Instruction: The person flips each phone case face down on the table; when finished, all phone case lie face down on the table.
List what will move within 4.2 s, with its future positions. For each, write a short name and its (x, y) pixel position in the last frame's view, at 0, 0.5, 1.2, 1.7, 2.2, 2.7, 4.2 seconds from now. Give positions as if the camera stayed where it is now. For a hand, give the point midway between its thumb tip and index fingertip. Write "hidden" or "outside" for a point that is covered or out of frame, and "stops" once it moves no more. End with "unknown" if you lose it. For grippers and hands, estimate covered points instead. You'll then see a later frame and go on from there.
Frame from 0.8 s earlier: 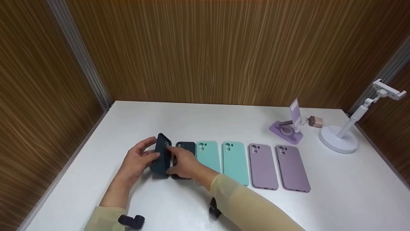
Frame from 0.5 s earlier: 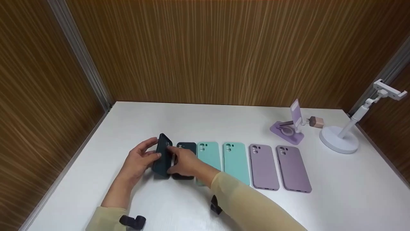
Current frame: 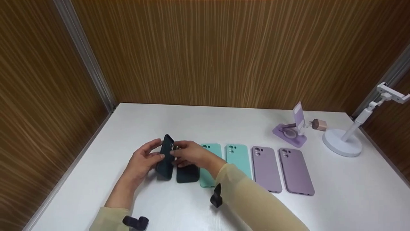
left hand: (166, 146) (171, 149) (176, 154) (177, 155) (175, 152) (169, 148) (164, 151)
right hand: (175, 147) (178, 141) (178, 142) (180, 142) (181, 142) (181, 145) (177, 152)

